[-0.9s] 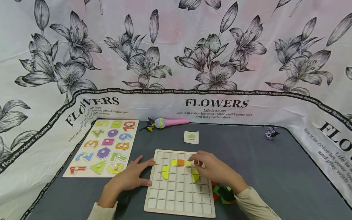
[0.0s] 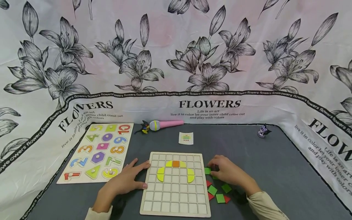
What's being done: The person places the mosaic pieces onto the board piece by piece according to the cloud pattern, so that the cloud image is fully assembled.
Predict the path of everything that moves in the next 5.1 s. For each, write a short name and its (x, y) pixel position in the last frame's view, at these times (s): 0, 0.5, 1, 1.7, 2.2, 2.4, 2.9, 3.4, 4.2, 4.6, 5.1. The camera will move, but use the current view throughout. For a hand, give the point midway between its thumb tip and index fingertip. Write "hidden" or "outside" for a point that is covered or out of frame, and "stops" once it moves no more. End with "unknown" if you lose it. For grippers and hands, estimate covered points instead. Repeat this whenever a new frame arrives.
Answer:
green square tile: (207, 171) (208, 169) (196, 164) (170, 167) (167, 171) stops
green square tile: (215, 177) (215, 177) (215, 177) (215, 177) (215, 177) (215, 177) (215, 177) (215, 177) (216, 176) (213, 169) (199, 165)
right hand: (210, 171) (211, 167) (200, 162) (175, 164) (172, 167) (172, 167) (172, 167) (191, 160) (216, 175) (214, 168) (203, 162)

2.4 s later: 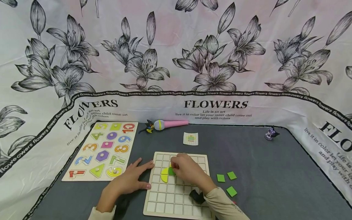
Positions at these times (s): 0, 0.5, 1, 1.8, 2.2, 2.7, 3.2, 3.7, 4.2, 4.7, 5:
green square tile: (221, 178) (221, 178) (221, 178) (221, 178) (218, 171) (204, 167) (194, 167) (183, 170) (179, 172) stops
right hand: (177, 168) (176, 168) (196, 161) (222, 178) (220, 170) (208, 164) (198, 164) (187, 167) (184, 169) (184, 171) (189, 170)

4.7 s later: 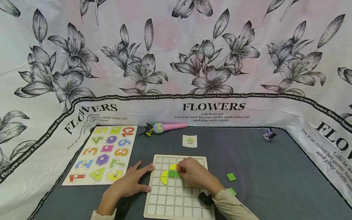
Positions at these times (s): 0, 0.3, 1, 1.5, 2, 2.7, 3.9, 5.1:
green square tile: (231, 177) (231, 177) (231, 177) (231, 177) (231, 176) (227, 174) (187, 173) (187, 174)
right hand: (183, 173) (188, 171) (215, 168) (230, 170) (231, 177) (228, 171) (191, 169) (194, 172)

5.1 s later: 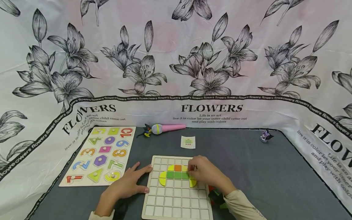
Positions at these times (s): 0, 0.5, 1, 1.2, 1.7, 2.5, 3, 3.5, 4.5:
green square tile: (229, 193) (229, 193) (229, 194) (229, 194) (214, 188) (187, 180) (185, 183) stops
right hand: (192, 172) (210, 177) (228, 193) (229, 192) (214, 185) (190, 177) (188, 180) (189, 181) (215, 190)

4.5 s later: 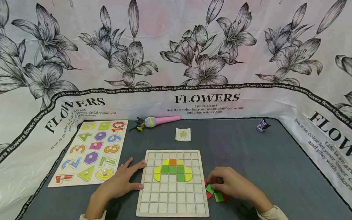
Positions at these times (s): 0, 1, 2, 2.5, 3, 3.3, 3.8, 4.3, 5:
green square tile: (210, 188) (213, 191) (196, 179) (174, 176) (172, 179) stops
right hand: (211, 184) (213, 189) (198, 175) (176, 173) (175, 175) (176, 175) (194, 175) (215, 193) (215, 193)

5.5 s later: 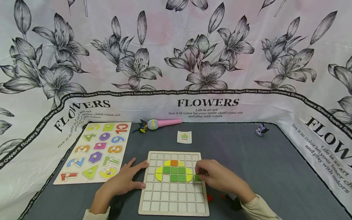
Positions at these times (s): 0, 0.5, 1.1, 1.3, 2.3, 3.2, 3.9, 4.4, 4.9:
green square tile: (198, 178) (174, 175) (166, 176) stops
red triangle tile: (207, 182) (207, 182) (207, 182) (207, 182) (207, 182) (206, 183) (207, 181) (207, 181) (199, 176)
right hand: (199, 175) (178, 172) (169, 172) (168, 173) (198, 172) (207, 182) (207, 181) (207, 182) (199, 178)

